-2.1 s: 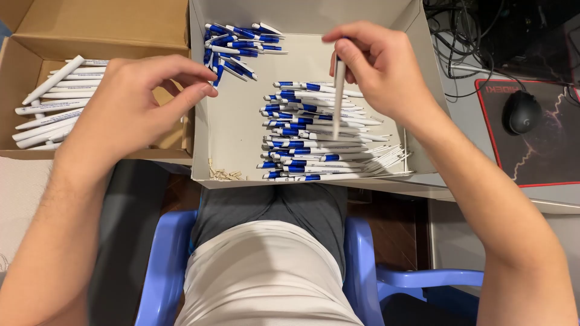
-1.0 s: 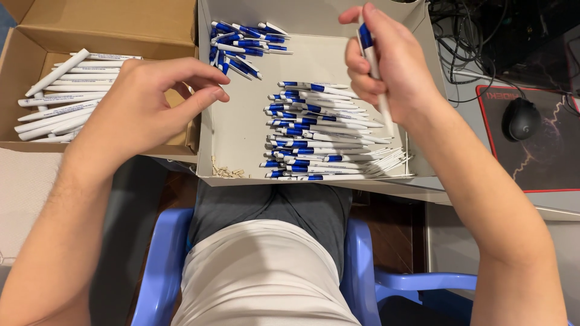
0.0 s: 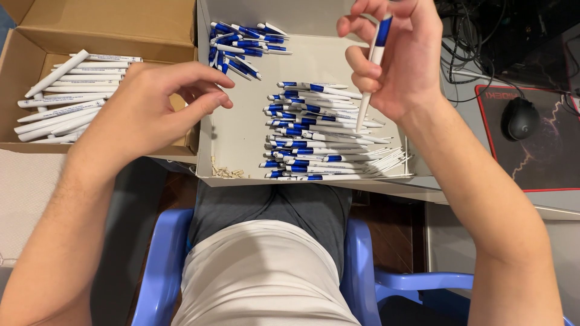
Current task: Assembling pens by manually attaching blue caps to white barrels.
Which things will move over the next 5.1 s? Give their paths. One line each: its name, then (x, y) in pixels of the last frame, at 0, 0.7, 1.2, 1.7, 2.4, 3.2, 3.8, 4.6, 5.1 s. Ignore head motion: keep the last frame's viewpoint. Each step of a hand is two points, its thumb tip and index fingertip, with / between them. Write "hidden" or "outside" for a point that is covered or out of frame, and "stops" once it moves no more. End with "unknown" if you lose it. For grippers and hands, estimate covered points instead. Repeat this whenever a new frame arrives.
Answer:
white pen barrel: (368, 91) (354, 64) (347, 62) (310, 46) (307, 69) (303, 60) (302, 74) (300, 78) (303, 83)
blue pen cap with white clip: (382, 31) (375, 11) (380, 8) (364, 24) (353, 57) (352, 49) (350, 53) (345, 60) (345, 66)
left hand: (223, 100)/(230, 94) (348, 108)/(343, 120) (344, 87)/(337, 112) (292, 62)/(290, 64) (291, 76)/(292, 96) (284, 57)/(284, 89) (298, 70)/(303, 93) (313, 79)/(316, 89) (313, 82)/(321, 74)
right hand: (389, 9)/(358, 18) outside/(340, 5) outside/(370, 14) outside/(352, 32) (355, 50)/(345, 53) (342, 61)/(339, 47) (341, 62)/(340, 34) (339, 72)/(337, 57) (339, 64)/(334, 69)

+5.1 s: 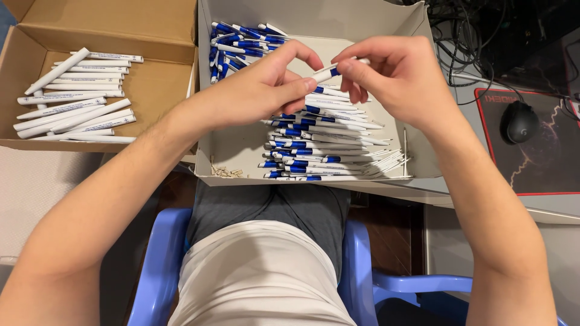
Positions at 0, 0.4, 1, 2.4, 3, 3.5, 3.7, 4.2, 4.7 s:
white pen barrel: (304, 83) (297, 76) (301, 44) (253, 34) (279, 45) (285, 73) (285, 69) (287, 78) (287, 77)
blue pen cap with white clip: (345, 67) (353, 57) (362, 69) (273, 21) (305, 43) (311, 71) (310, 66) (311, 72) (310, 72)
small cream plastic pen insert: hidden hidden hidden hidden (333, 34) (314, 56) (320, 54) (313, 65) (313, 63)
left hand: (314, 83)/(321, 75) (308, 72)/(309, 80) (318, 42)/(290, 78) (274, 30)/(273, 22) (307, 49)/(305, 44) (312, 84)/(305, 73) (313, 77)/(304, 67) (299, 87)/(304, 69) (300, 87)/(306, 67)
right hand: (340, 65)/(335, 70) (345, 69)/(350, 53) (365, 77)/(360, 67) (245, 153)/(241, 161) (332, 37)/(334, 25) (319, 59)/(317, 52) (322, 56)/(321, 48) (313, 65)/(317, 62) (314, 65)/(316, 58)

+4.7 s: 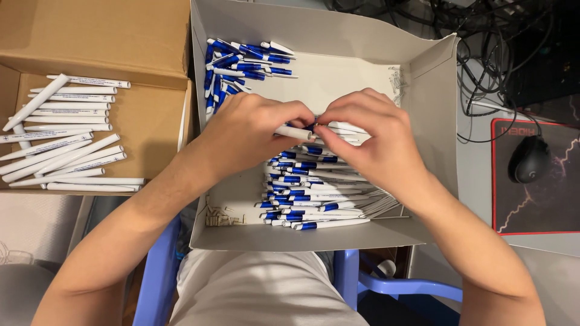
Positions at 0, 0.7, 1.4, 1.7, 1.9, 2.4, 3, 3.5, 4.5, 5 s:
white pen barrel: (286, 131) (285, 131) (285, 132) (282, 128) (283, 128) (304, 130) (309, 141) (304, 145) stops
blue pen cap with white clip: (312, 128) (315, 117) (317, 118) (325, 128) (331, 134) (357, 127) (345, 144) (337, 149) (350, 144) (353, 145)
small cream plastic pen insert: (315, 127) (324, 113) hidden hidden hidden hidden hidden hidden hidden hidden
left hand: (300, 140)/(308, 126) (310, 125)/(325, 98) (316, 128)/(321, 114) (311, 121)/(320, 121) (322, 132)/(312, 130) (318, 161)/(318, 117) (302, 146)/(312, 135) (304, 150)/(313, 138) (301, 150)/(311, 138) (299, 150)/(309, 138)
right hand: (316, 128)/(318, 123) (331, 118)/(325, 107) (324, 124)/(316, 117) (326, 130)/(324, 121) (325, 139)/(327, 134) (365, 132)/(355, 126) (346, 147)/(333, 139) (335, 155)/(326, 140) (346, 149)/(342, 137) (347, 148)/(345, 137)

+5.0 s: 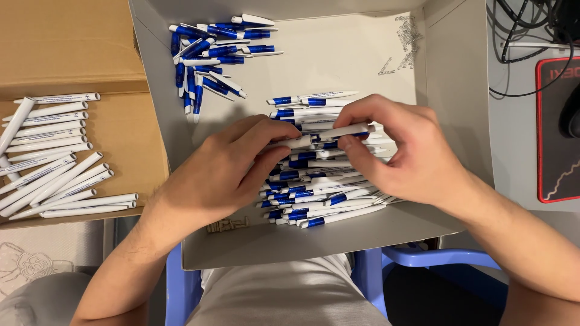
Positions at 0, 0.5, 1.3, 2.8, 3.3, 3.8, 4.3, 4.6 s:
white pen barrel: (285, 144) (285, 149) (289, 147) (290, 143) (293, 145) (296, 150) (298, 156) (298, 161)
blue pen cap with white clip: (350, 134) (337, 142) (339, 146) (331, 142) (339, 140) (348, 143) (346, 152) (348, 154)
left hand: (284, 151)/(294, 134) (291, 156)/(302, 139) (289, 154)/(307, 134) (296, 148)/(302, 139) (295, 158)/(310, 133) (291, 158)/(309, 122) (297, 163)/(310, 141) (298, 167)/(311, 154)
right hand: (344, 139)/(340, 126) (327, 149)/(322, 137) (326, 156)/(317, 131) (326, 169)/(324, 119) (341, 158)/(337, 129) (348, 152)/(342, 138) (353, 145)/(358, 176) (355, 152)/(348, 152)

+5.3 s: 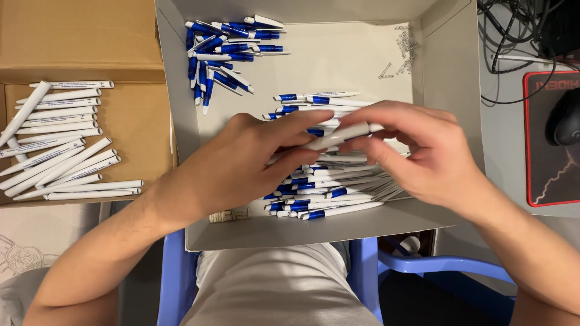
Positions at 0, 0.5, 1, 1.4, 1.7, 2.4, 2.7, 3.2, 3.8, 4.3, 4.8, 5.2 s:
white pen barrel: (313, 147) (359, 124) (312, 102) hidden hidden hidden hidden hidden hidden hidden hidden hidden
blue pen cap with white clip: (361, 130) (399, 60) (330, 106) hidden hidden hidden hidden hidden hidden hidden hidden hidden
small cream plastic pen insert: hidden hidden hidden hidden hidden hidden hidden hidden (285, 132) (294, 132) stops
thin white ink refill: hidden (422, 175) (422, 175) (422, 175) (422, 175) (422, 175) (422, 175) (422, 175) (418, 138) (414, 107) (351, 131) (348, 133)
left hand: (314, 156)/(329, 116) (291, 129)/(295, 90) (227, 181)/(221, 193) (227, 199)/(235, 219) (222, 200)/(239, 216) (214, 199)/(229, 214) (312, 174)/(308, 144) (308, 135)/(314, 135) (276, 131)/(280, 130) (281, 128)/(286, 126) stops
right hand: (362, 138)/(348, 122) (395, 57)/(383, 29) (315, 123)/(309, 99) (311, 131)/(298, 118) (402, 89)/(413, 96) (413, 126)/(416, 128) (369, 145)/(368, 139) (410, 133)/(416, 135) (440, 157)/(431, 155) (413, 121)/(416, 118) (346, 131)/(344, 132) (343, 133)/(340, 133)

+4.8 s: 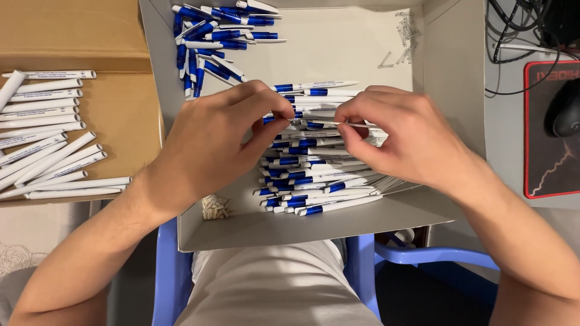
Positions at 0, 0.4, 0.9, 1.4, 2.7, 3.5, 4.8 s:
small cream plastic pen insert: (292, 120) (292, 123) (291, 124) (306, 134) hidden hidden hidden
thin white ink refill: (349, 124) (345, 126) (345, 125) (352, 138) (343, 129) (352, 122) (355, 118)
white pen barrel: (8, 91) (8, 91) (8, 91) (8, 91) (8, 91) hidden (69, 82)
left hand: (279, 118)/(283, 115) (278, 120)/(284, 119) (280, 120)/(284, 119) (295, 129)/(301, 134) (199, 184)/(207, 203) (64, 83)/(51, 81) (87, 78)/(79, 71)
right hand: (343, 124)/(341, 124) (340, 126)/(337, 126) (342, 124)/(339, 127) (327, 135)/(321, 130) (330, 129)/(324, 126) (336, 120)/(333, 121) (339, 120)/(332, 118)

